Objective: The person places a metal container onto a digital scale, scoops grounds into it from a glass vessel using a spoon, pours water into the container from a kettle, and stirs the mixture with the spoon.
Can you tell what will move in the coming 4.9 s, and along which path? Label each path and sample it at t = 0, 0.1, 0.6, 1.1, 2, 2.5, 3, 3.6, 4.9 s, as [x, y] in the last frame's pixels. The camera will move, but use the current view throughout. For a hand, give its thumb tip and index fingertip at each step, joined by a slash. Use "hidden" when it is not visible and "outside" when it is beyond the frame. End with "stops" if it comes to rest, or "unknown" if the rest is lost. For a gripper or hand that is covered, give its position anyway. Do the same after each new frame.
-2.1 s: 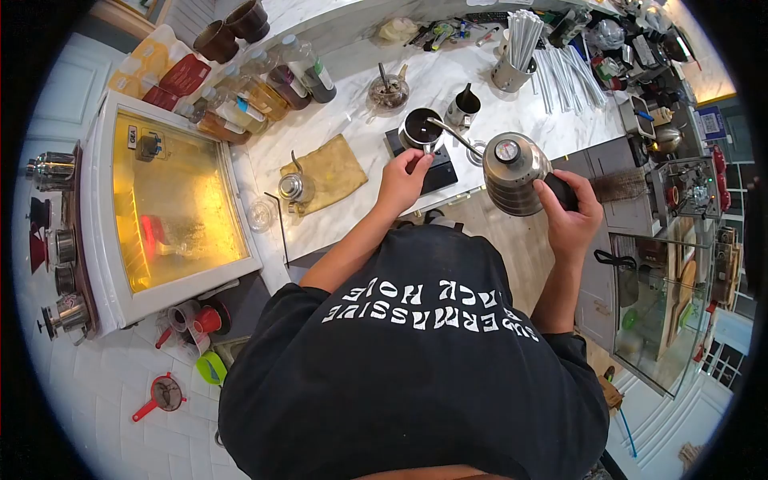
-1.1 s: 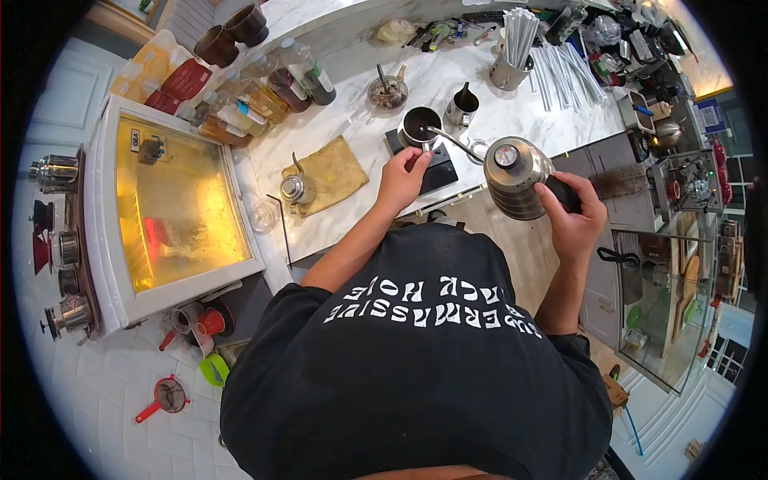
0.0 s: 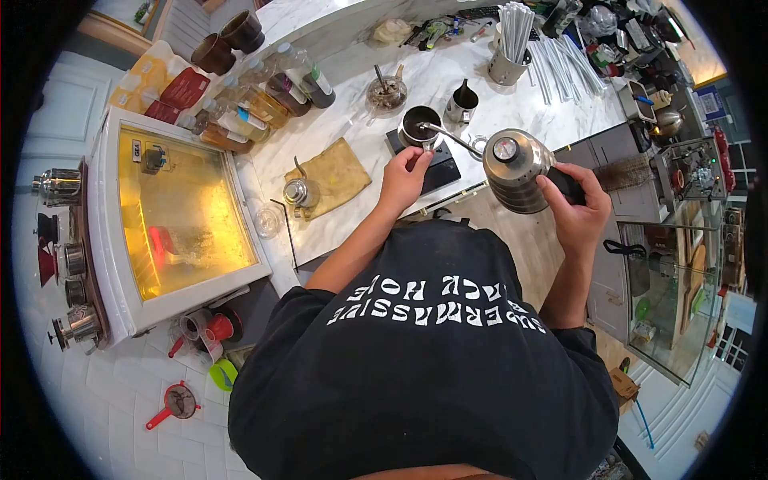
right hand: [541, 182]/[558, 168] [543, 180]/[561, 168] [543, 182]/[558, 169] [545, 179]/[561, 167] [542, 180]/[557, 167] [543, 180]/[558, 166] [544, 179]/[559, 165] [541, 181]/[557, 165] [544, 170]/[560, 152]

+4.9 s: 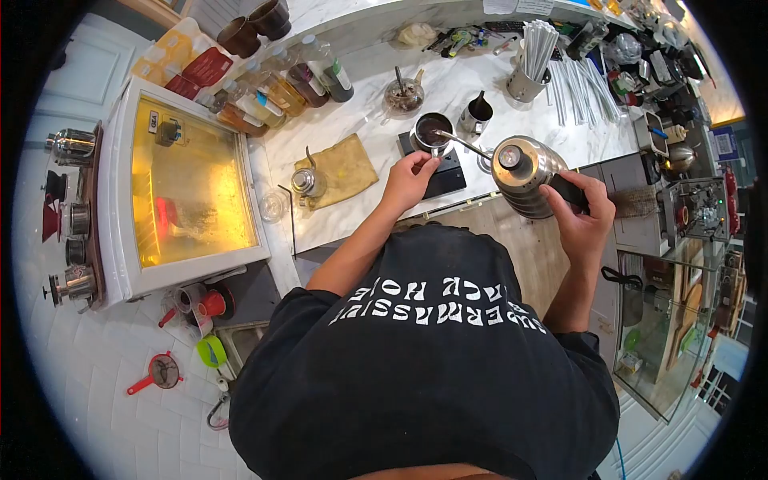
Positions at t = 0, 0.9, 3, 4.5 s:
steel gooseneck kettle with black handle: [528, 175] [541, 159] stops
right hand: [545, 190]/[563, 175] [557, 172]/[571, 156] [551, 167]/[563, 148] [552, 168]/[564, 150]

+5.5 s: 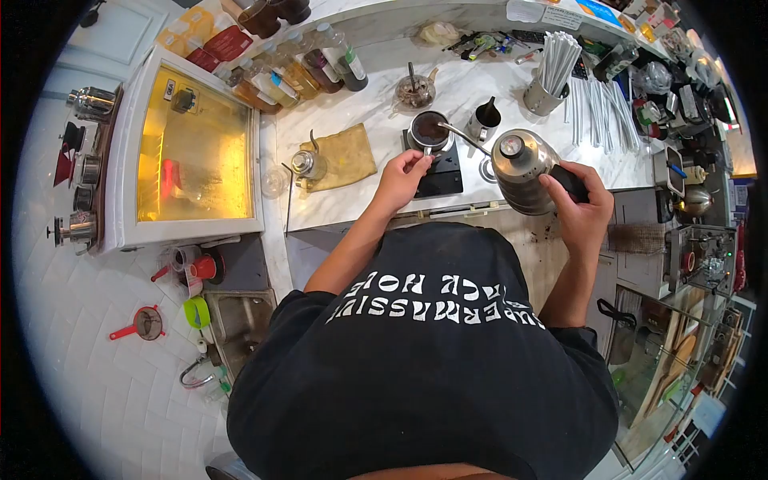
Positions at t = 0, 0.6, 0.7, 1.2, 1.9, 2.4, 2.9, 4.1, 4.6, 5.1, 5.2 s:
steel gooseneck kettle with black handle: [527, 170] [522, 172] [526, 172] [520, 178] [526, 180] [526, 177] [526, 176] [518, 176] [478, 195] [389, 190] [377, 186]
left hand: [430, 159]/[431, 163] [430, 159]/[430, 163] [430, 159]/[430, 163] [430, 158]/[431, 162] [429, 158]/[432, 159] [428, 158]/[432, 159] [430, 158]/[432, 159] [393, 174]/[394, 169] [355, 186]/[359, 181] [328, 205]/[333, 200] [325, 208]/[329, 204]
right hand: [544, 180]/[559, 166] [540, 185]/[557, 168] [542, 184]/[558, 168] [538, 189]/[554, 171] [542, 192]/[559, 174] [544, 191]/[560, 174] [544, 190]/[561, 173] [555, 184]/[571, 175] [533, 218]/[548, 212] [429, 212]/[447, 208] [413, 209]/[431, 205]

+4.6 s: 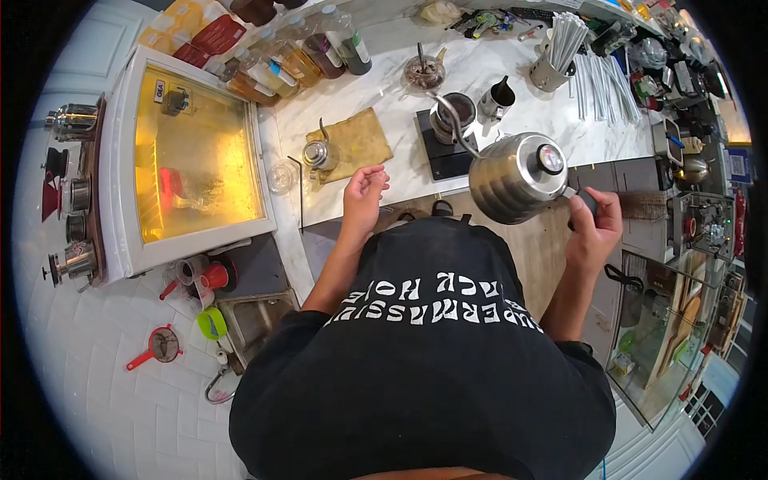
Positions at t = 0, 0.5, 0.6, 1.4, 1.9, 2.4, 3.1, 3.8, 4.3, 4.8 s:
steel gooseneck kettle with black handle: [516, 178] [423, 176] [411, 173] [393, 158] [380, 138] [361, 129] stops
left hand: [382, 174]/[384, 169] [353, 196]/[356, 190] [349, 200]/[351, 195] [332, 212]/[335, 208] [317, 219]/[321, 214] [314, 230]/[317, 226] [319, 230]/[321, 226] [381, 198]/[380, 192] [429, 177]/[425, 170] [447, 172]/[440, 167]
right hand: [571, 199]/[584, 192] [470, 197]/[487, 192] [453, 195]/[470, 190] [418, 171]/[433, 170] [401, 145]/[416, 147] [376, 129]/[391, 129] [368, 144]/[382, 140] [467, 171]/[469, 160] [509, 114]/[514, 105] [494, 82]/[506, 69]

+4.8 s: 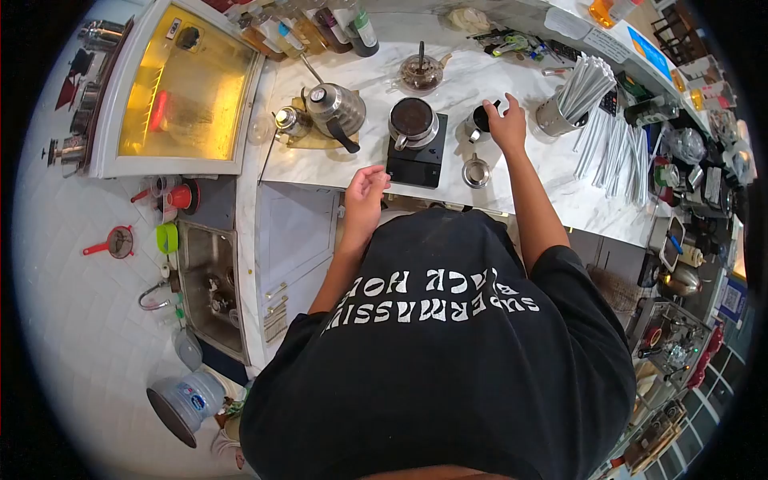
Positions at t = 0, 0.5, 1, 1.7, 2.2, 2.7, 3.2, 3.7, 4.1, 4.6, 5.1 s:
metal spoon: [496, 106] [493, 107] [492, 116] [507, 123] [507, 119] [445, 103] [420, 108] [415, 110] [420, 118] stops
left hand: [383, 175]/[383, 168] [385, 174]/[388, 169] [389, 175]/[392, 171] [394, 173]/[395, 168] [387, 169]/[388, 163] [374, 149]/[375, 143] [379, 139]/[383, 139] [384, 140]/[387, 141] [388, 143]/[391, 142] [395, 147]/[397, 146] [397, 148]/[399, 147]
right hand: [484, 103]/[507, 96] [487, 102]/[491, 102] [491, 122]/[489, 117] [512, 130]/[514, 123] [537, 135]/[529, 130] [476, 124]/[472, 115] [442, 133]/[438, 121] [432, 133]/[427, 120] [434, 138]/[430, 124] stops

